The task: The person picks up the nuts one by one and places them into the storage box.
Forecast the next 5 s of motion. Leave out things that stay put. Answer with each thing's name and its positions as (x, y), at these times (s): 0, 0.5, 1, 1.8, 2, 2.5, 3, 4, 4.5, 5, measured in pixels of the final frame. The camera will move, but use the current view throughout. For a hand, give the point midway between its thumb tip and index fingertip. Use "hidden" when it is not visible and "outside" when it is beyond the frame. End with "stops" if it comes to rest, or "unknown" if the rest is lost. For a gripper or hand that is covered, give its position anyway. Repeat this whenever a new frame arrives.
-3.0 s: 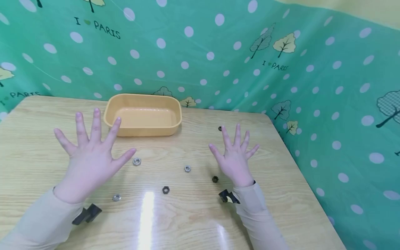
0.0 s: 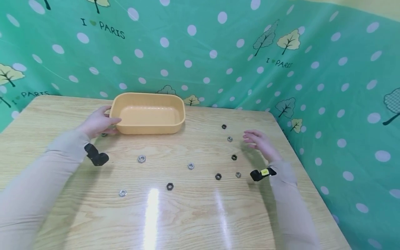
silver hex nut: (250, 137) (250, 137) (250, 137) (250, 137) (250, 137) (249, 137) (252, 134) (240, 124) (221, 118) (203, 117)
right hand: (244, 133) (258, 134) (253, 135) (250, 138) (249, 138) (250, 139) (250, 136) (238, 125) (218, 118) (200, 117)

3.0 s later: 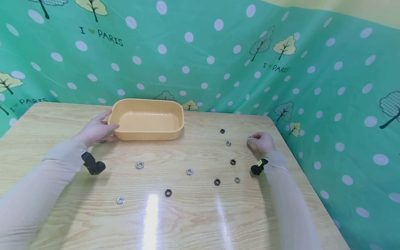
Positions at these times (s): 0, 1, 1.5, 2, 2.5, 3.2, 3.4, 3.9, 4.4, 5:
silver hex nut: (250, 138) (238, 128) (219, 122) (201, 122) (186, 120) (173, 122) (174, 123) (174, 123) (173, 124) hidden
right hand: (249, 140) (236, 129) (216, 123) (198, 121) (181, 120) (169, 123) stops

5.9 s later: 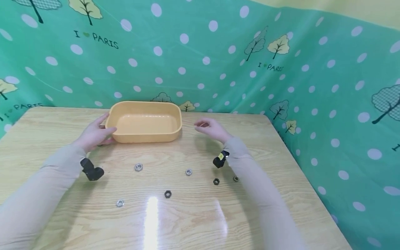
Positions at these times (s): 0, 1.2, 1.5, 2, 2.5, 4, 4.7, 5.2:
right hand: (192, 126) (222, 140) (226, 143) (226, 144) (225, 144) (224, 145) (226, 144) (225, 141)

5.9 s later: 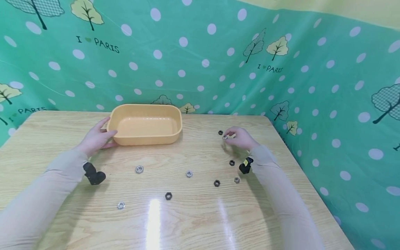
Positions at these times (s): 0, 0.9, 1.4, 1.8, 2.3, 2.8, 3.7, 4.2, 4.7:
silver hex nut: (225, 138) (222, 136) (220, 136) (213, 134) (198, 131) (189, 129) (176, 127) (175, 128) (173, 131)
right hand: (221, 139) (218, 138) (216, 137) (210, 135) (195, 131) (184, 130) (171, 127) stops

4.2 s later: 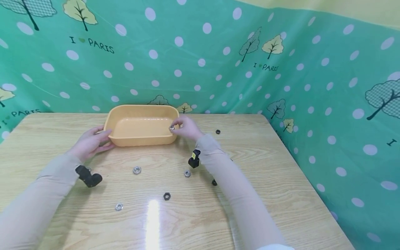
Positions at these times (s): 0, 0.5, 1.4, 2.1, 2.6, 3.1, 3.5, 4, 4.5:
silver hex nut: (172, 128) (170, 131) (166, 135) stops
right hand: (167, 129) (168, 129) (181, 125) (200, 127) (212, 125) (215, 125) (218, 126) (215, 130) (215, 132)

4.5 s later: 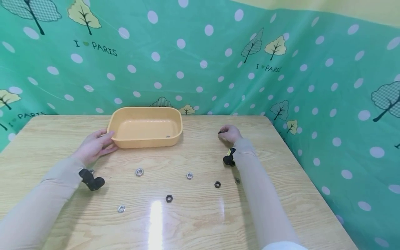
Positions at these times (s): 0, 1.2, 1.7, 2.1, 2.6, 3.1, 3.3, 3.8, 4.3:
black hex nut: (220, 133) (220, 131) (217, 127) (208, 120) (187, 114) (175, 116) (172, 117) (171, 119) (174, 135)
right hand: (217, 134) (218, 133) (215, 128) (206, 120) (185, 113) (171, 116) (169, 116) (168, 119) (170, 117)

